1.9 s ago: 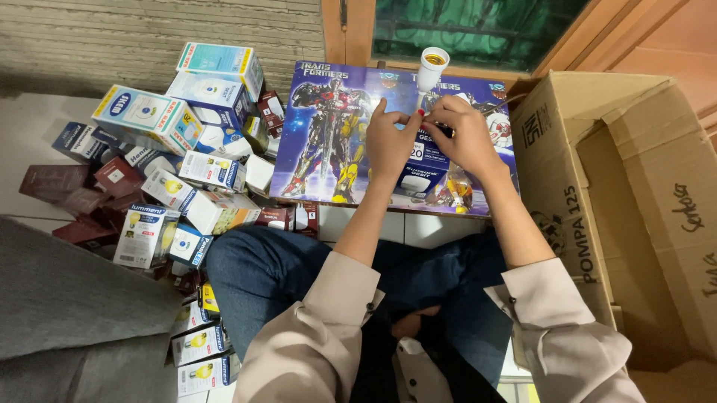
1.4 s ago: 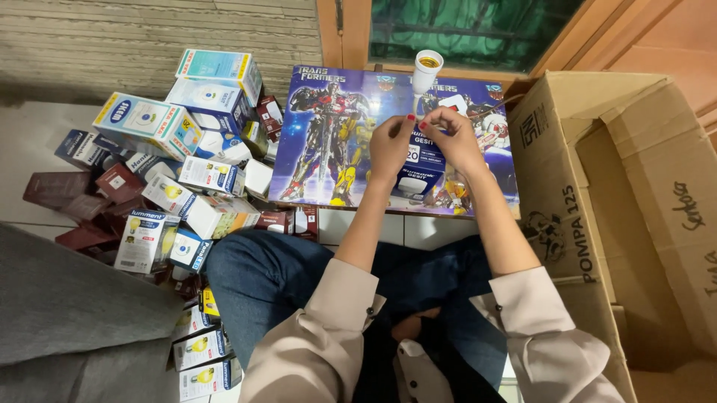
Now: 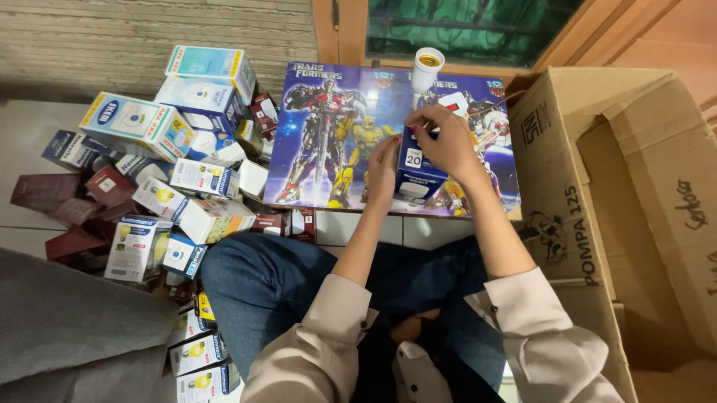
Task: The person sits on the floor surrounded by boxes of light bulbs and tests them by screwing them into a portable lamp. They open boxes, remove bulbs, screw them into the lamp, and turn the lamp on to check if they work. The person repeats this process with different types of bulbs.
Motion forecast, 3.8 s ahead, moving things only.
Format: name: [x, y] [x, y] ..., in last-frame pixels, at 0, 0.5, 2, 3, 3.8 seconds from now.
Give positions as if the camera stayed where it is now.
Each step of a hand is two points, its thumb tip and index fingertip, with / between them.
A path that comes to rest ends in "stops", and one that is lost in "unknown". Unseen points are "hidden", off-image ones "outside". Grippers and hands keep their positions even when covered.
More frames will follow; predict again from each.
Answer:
blue Sunsonic bulb box: [421, 166] [429, 167] [399, 178] [404, 169] [503, 159]
left hand: [397, 140]/[406, 138] [427, 163]/[432, 136] [366, 172]/[365, 142] [388, 176]/[378, 151] [507, 178]/[483, 116]
right hand: [417, 130]/[409, 123] [462, 138]/[430, 133] [424, 181]/[424, 163] [439, 176]/[427, 166] [543, 142]/[566, 92]

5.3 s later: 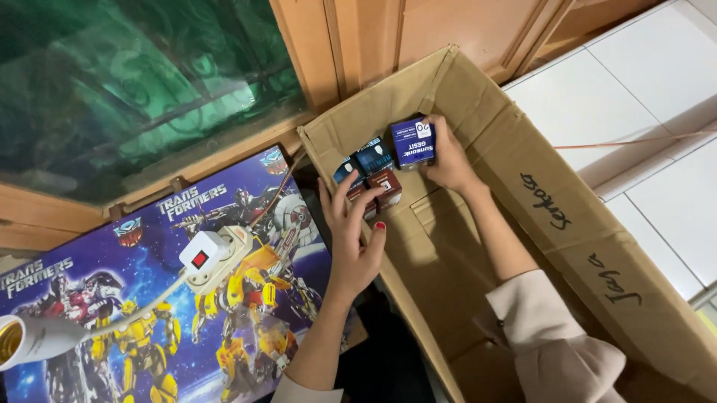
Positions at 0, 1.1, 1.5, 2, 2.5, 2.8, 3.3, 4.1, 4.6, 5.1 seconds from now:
blue Sunsonic bulb box: [413, 143] [405, 134] [396, 162] stops
left hand: [383, 222]/[389, 186] [381, 223]/[384, 190] [394, 227]/[375, 177] outside/[234, 395] outside outside outside outside outside outside
right hand: [421, 165]/[423, 120] [410, 165]/[435, 129] [402, 168]/[432, 152] [406, 253]/[386, 234] outside outside outside outside [167, 398]/[170, 390] outside

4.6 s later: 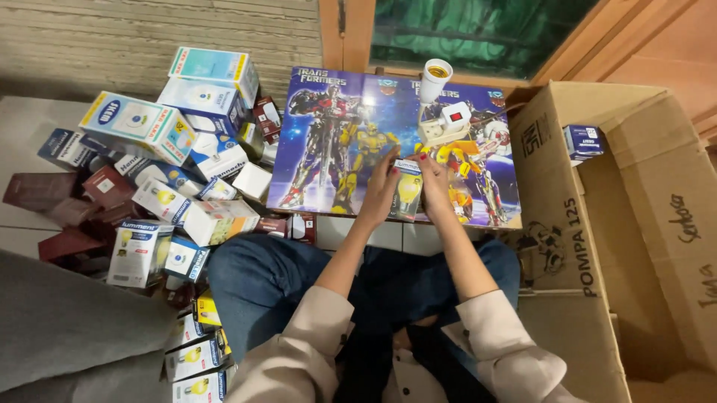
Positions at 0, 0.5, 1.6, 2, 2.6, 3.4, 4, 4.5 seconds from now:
white and blue Lumment bulb box: [407, 187] [406, 183] [418, 174] [416, 172] [413, 169] [407, 172] [390, 167] [398, 182]
left hand: [399, 165]/[397, 145] [399, 169]/[394, 149] [422, 195]/[402, 150] [424, 199]/[399, 148] [418, 190]/[402, 147] [396, 176]/[392, 148] [407, 194]/[379, 148] [417, 199]/[404, 164]
right hand: [426, 152]/[410, 157] [416, 167]/[413, 153] [438, 163]/[436, 152] [415, 174]/[437, 145] [413, 178]/[420, 158] [408, 182]/[430, 146] [412, 183]/[415, 139] [416, 166]/[402, 163]

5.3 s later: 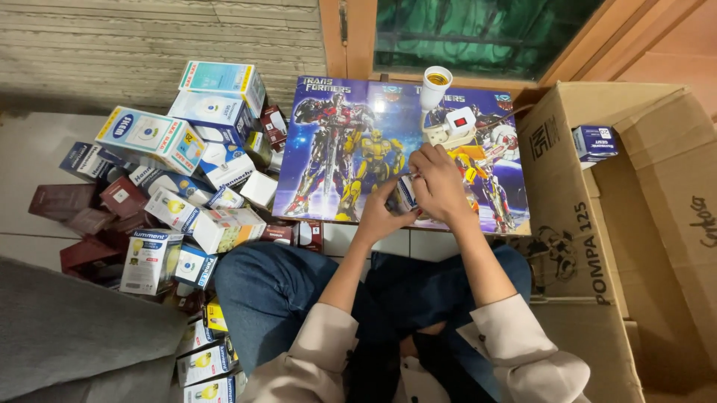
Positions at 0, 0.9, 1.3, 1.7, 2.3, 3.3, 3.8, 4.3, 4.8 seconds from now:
white and blue Lumment bulb box: [403, 196] [406, 193] [402, 194] [408, 196] [409, 192] [413, 198] [415, 190] [376, 154] [352, 135]
clear glass light bulb: hidden hidden hidden hidden hidden [433, 185] [454, 161] [447, 170] [406, 181]
left hand: [419, 213]/[408, 176] [422, 216]/[409, 177] [421, 215]/[408, 179] [420, 208]/[408, 178] [421, 209]/[406, 175] [426, 215]/[414, 171] [425, 208]/[405, 177] [386, 171]/[358, 147] [366, 168]/[330, 143]
right hand: [417, 178]/[414, 174] [417, 186]/[413, 175] [399, 190]/[411, 178] [438, 185]/[426, 188] [435, 185]/[438, 177] [433, 199]/[433, 181] [478, 162]/[478, 145] [449, 193]/[448, 165] [415, 187]/[412, 172]

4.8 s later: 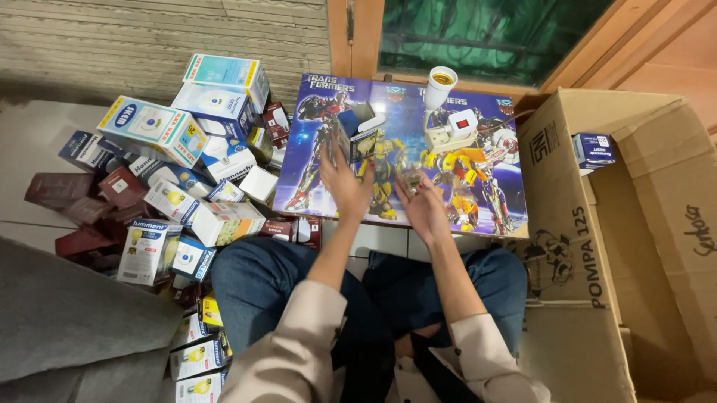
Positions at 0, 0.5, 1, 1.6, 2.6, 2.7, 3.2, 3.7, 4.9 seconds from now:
clear glass light bulb: [410, 179] [402, 179] [401, 185] [409, 185] [454, 49] [450, 49] [457, 53] [451, 52] [463, 50]
left hand: [370, 166]/[336, 140] [419, 186]/[402, 160] [412, 186]/[399, 159] [415, 193]/[403, 162] [452, 106]/[440, 83] stops
right hand: [419, 186]/[417, 170] [416, 185]/[412, 179] [412, 187]/[411, 178] [405, 185]/[414, 174] [457, 71]/[468, 21] [456, 74]/[464, 12] [459, 76]/[445, 35] [434, 60]/[453, 31] [446, 61]/[460, 30]

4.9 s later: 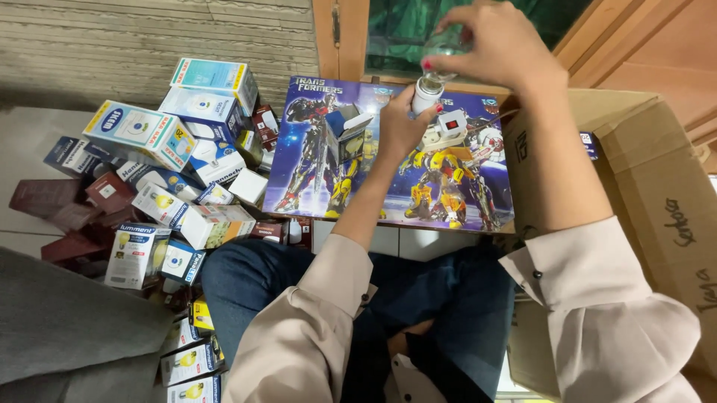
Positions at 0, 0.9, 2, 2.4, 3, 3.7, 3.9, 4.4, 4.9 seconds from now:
left hand: [436, 110]/[426, 89] [435, 110]/[426, 92] [436, 108]/[422, 88] [437, 108]/[425, 87] [436, 107]/[426, 88] [437, 104]/[427, 85] [436, 106]/[428, 88] [437, 130]/[394, 94] [435, 161]/[411, 124]
right hand: [430, 62]/[443, 32] [443, 81]/[422, 35] [423, 70]/[455, 15] [431, 79]/[444, 11] [440, 78]/[435, 14] [434, 73]/[444, 23] [433, 75]/[454, 22] [446, 135]/[451, 115] [438, 126]/[448, 117]

